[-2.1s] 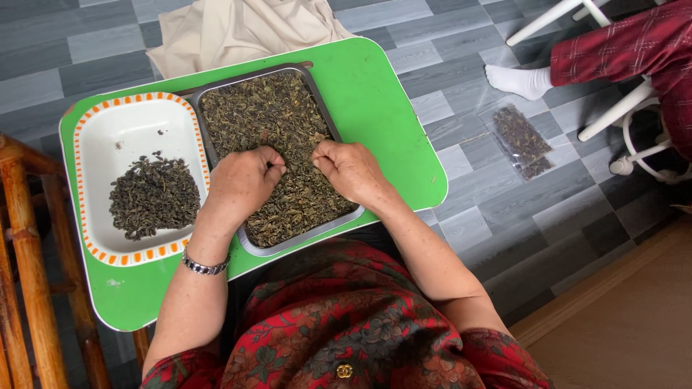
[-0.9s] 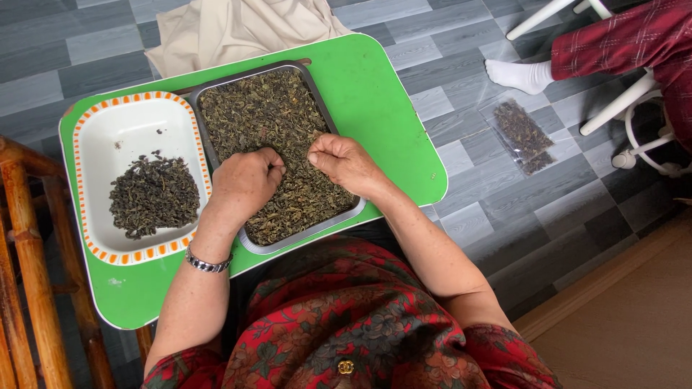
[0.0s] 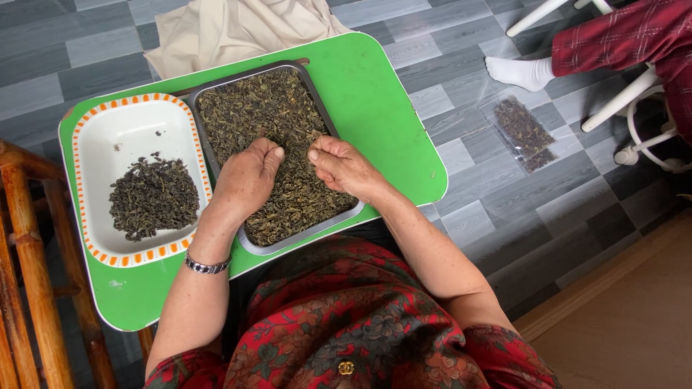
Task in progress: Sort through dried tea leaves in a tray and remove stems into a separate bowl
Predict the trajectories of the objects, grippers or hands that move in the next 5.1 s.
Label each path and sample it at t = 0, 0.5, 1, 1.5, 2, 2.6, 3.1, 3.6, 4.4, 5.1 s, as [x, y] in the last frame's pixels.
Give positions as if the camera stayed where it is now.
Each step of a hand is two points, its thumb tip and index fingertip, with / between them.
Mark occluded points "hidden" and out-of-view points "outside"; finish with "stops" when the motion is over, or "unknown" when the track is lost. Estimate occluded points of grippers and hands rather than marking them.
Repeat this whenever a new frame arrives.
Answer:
small bunch of dark tea stems: hidden [336, 174] [341, 164] [347, 165] hidden hidden hidden [331, 177] [318, 163] hidden
left hand: [280, 147]/[278, 161] [277, 138]/[282, 158] [264, 135]/[282, 137] [237, 122]/[293, 137] [252, 181]/[256, 175] [264, 201]/[269, 196] [261, 190]/[265, 188] [269, 182]/[276, 185] [167, 153]/[184, 145] [24, 202]/[52, 154]
right hand: [310, 152]/[310, 160] [314, 147]/[316, 155] [328, 151]/[323, 142] [326, 143]/[316, 145] [313, 158]/[304, 162] [280, 190]/[269, 187] [305, 166]/[296, 170] [322, 136]/[309, 160] [303, 131]/[288, 139] [116, 115]/[98, 126]

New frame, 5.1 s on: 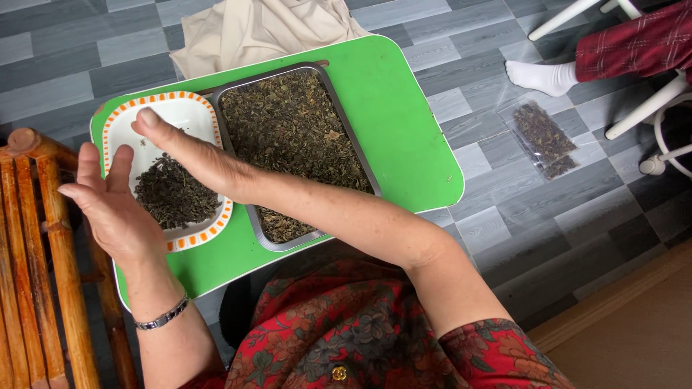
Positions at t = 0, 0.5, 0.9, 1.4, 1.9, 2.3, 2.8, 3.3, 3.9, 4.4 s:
left hand: [63, 192]/[87, 148] [174, 212]/[173, 212] [197, 225]/[195, 222] [203, 234]/[203, 246] [256, 221]/[251, 209] [276, 205]/[282, 202] [297, 207]/[294, 198] [271, 169]/[278, 160] [281, 195]/[282, 188] [277, 194]/[279, 182]
right hand: [152, 112]/[131, 122] [283, 180]/[284, 188] [302, 218]/[309, 220] [280, 191]/[268, 197] [310, 159]/[308, 158] [332, 158]/[329, 156] [342, 149]/[333, 157] [354, 146]/[339, 160] [350, 168]/[339, 164] [304, 179]/[289, 165]

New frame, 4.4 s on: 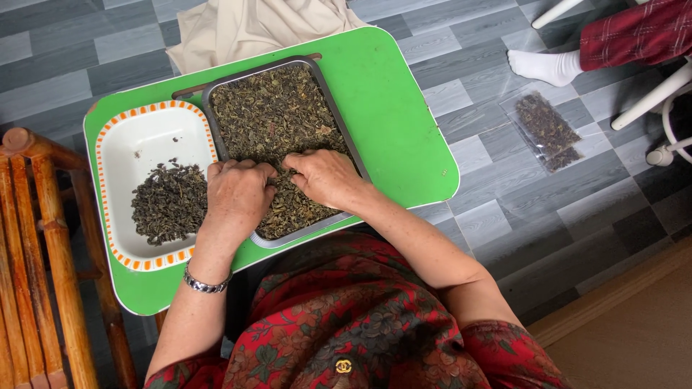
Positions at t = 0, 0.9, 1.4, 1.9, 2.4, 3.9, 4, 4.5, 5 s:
left hand: [270, 190]/[272, 178] [268, 176]/[274, 178] [304, 168]/[300, 153] [259, 163]/[255, 160] [261, 188]/[263, 179] [253, 166]/[254, 161] [248, 167]/[253, 160] [244, 161]/[258, 155] [278, 182]/[282, 178]
right hand: [296, 175]/[281, 161] [319, 154]/[313, 160] [306, 160]/[303, 170] [293, 174]/[281, 174] [289, 181]/[279, 174] [299, 177]/[293, 180] [305, 184]/[291, 177] [302, 182]/[293, 186] [318, 151]/[314, 153]

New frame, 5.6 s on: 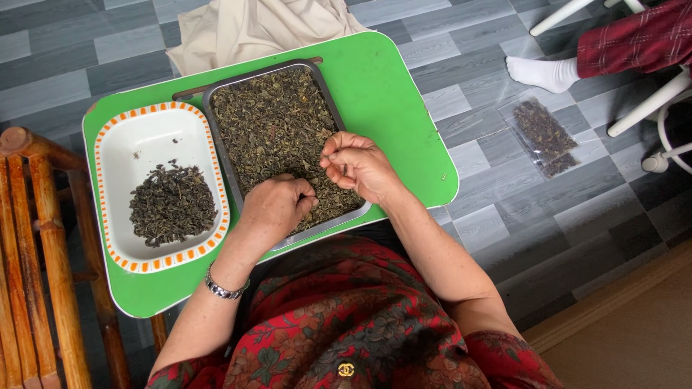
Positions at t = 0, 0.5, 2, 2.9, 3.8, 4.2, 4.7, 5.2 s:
left hand: [310, 200]/[310, 197] [297, 177]/[301, 184] [261, 182]/[265, 174] [269, 176]/[276, 175] [250, 166]/[256, 166] [237, 165]/[241, 151] [222, 165]/[230, 153] [274, 173]/[272, 166]
right hand: [332, 158]/[327, 150] [339, 154]/[330, 148] [295, 169]/[282, 164] [317, 144]/[310, 141] [301, 146]/[306, 154] [302, 149]/[293, 148] [293, 163]/[286, 169] [314, 140]/[314, 143]

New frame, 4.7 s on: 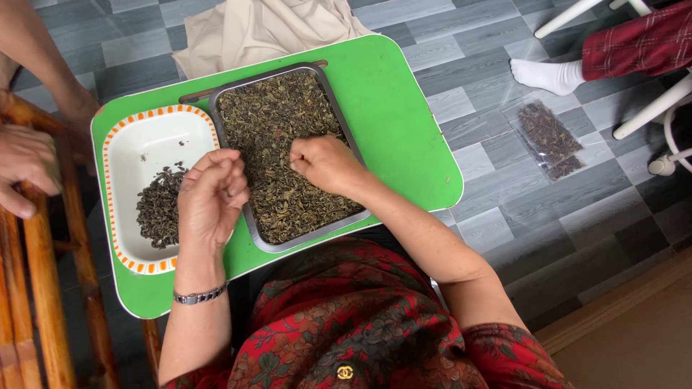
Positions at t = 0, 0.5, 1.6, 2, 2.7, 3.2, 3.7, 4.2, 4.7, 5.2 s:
small bunch of dark tea stems: hidden [332, 162] hidden hidden hidden [337, 164] [352, 175] [355, 177] [354, 177] hidden
left hand: [229, 166]/[237, 155] [280, 174]/[278, 168] [273, 166]/[273, 170] [275, 172]/[276, 170] [277, 170]/[278, 168] [269, 166]/[271, 165] [264, 175]/[273, 176] [290, 189]/[291, 185] [282, 174]/[290, 173] [270, 171]/[275, 169]
right hand: [299, 165]/[292, 171] [320, 142]/[320, 144] [314, 153]/[306, 153] [317, 154]/[308, 157] [311, 153]/[307, 150] [325, 144]/[315, 145] [341, 163]/[333, 157] [344, 164]/[336, 159] [344, 165]/[334, 160] [311, 172]/[301, 175]

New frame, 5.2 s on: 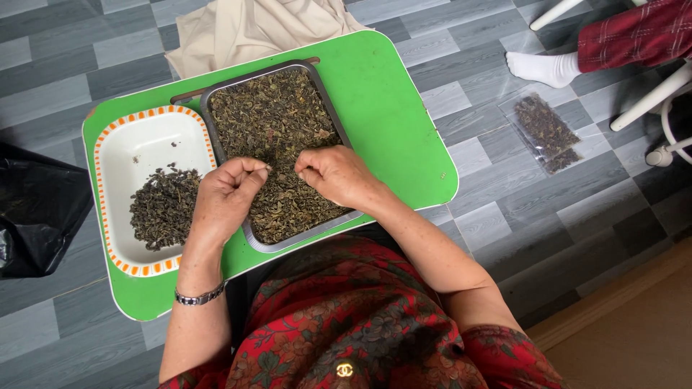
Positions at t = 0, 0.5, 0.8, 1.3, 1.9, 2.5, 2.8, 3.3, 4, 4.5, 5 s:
left hand: [264, 172]/[269, 169] [262, 173]/[266, 166] [243, 172]/[247, 165] [240, 178]/[238, 169] [297, 173]/[294, 168] [274, 175]/[280, 174] [275, 172]/[285, 173] [252, 173]/[266, 180] [259, 172]/[267, 178] [292, 194]/[295, 185] [281, 183]/[285, 182]
right hand: [306, 172]/[295, 175] [297, 173]/[288, 174] [306, 161]/[300, 164] [300, 166]/[290, 167] [316, 144]/[318, 148] [332, 144]/[323, 144] [307, 152]/[304, 155] [314, 170]/[308, 174] [298, 171]/[297, 176] [324, 150]/[314, 154] [324, 146]/[313, 159]

